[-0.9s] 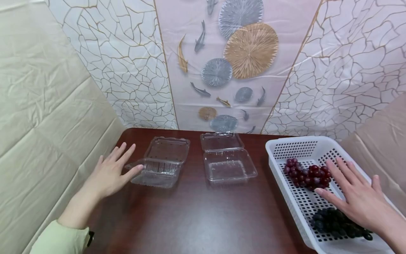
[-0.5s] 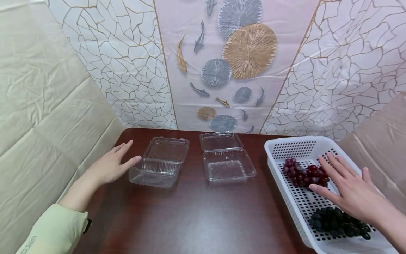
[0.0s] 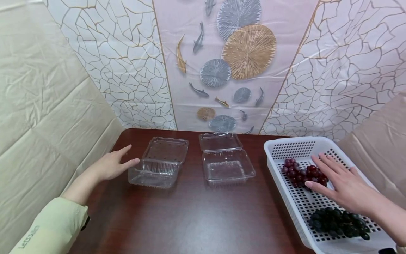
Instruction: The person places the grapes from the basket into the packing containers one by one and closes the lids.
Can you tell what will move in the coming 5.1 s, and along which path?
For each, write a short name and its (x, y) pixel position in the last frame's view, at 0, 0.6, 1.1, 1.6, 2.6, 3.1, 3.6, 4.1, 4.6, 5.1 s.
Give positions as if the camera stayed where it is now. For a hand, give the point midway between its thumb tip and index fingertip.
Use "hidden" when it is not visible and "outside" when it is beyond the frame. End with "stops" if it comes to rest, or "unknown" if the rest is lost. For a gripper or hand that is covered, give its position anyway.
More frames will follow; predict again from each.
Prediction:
clear plastic clamshell container: (159, 166) (157, 168) (159, 172) (159, 173) stops
bunch of red grapes: (304, 175) (304, 175) (304, 175) (304, 175) (304, 175) (299, 172) (294, 171) stops
left hand: (140, 152) (137, 166) (138, 175) (139, 179) (139, 182) stops
right hand: (312, 167) (313, 162) (323, 160) (336, 167) (327, 168) (318, 165) (308, 161) (296, 159) (292, 162) (298, 162)

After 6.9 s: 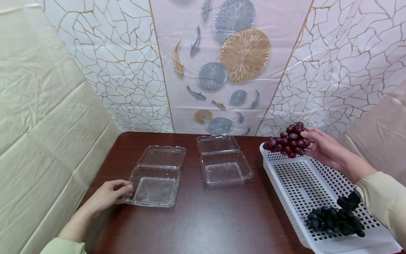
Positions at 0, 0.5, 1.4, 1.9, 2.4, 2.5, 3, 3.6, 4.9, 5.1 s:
bunch of red grapes: (289, 142) (260, 134) (210, 141) (186, 154) (171, 166) (168, 167) (158, 179) (157, 184) stops
right hand: (302, 132) (270, 123) (222, 128) (196, 140) (179, 151) (176, 153) (165, 163) (162, 174) (159, 176) (161, 173)

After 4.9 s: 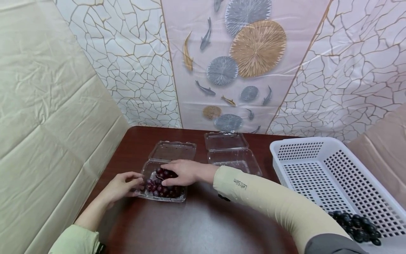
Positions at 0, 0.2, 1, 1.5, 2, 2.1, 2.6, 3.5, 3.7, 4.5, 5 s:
right hand: (166, 172) (168, 169) (188, 156) (194, 146) (194, 145) (195, 144) (197, 140) (198, 137) (196, 139) (186, 163) (186, 177)

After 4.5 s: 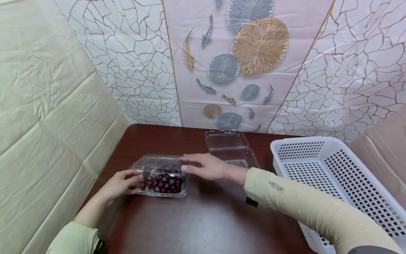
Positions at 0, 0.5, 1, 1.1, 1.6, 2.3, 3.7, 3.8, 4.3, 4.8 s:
left hand: (148, 176) (144, 173) (142, 178) (143, 179) (144, 180) (146, 179) (145, 177) (145, 177) (145, 177) (140, 171)
right hand: (186, 162) (186, 176) (187, 177) (187, 177) (188, 178) (187, 175) (184, 195) stops

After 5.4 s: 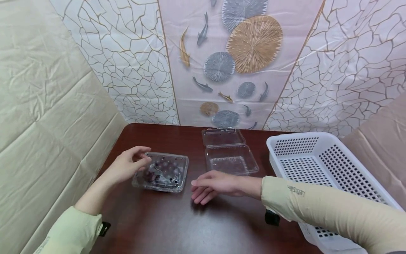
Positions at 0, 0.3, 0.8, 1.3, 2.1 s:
left hand: (157, 154) (177, 152) (203, 159) (213, 165) (216, 169)
right hand: (196, 187) (212, 179) (237, 164) (264, 154) (315, 163)

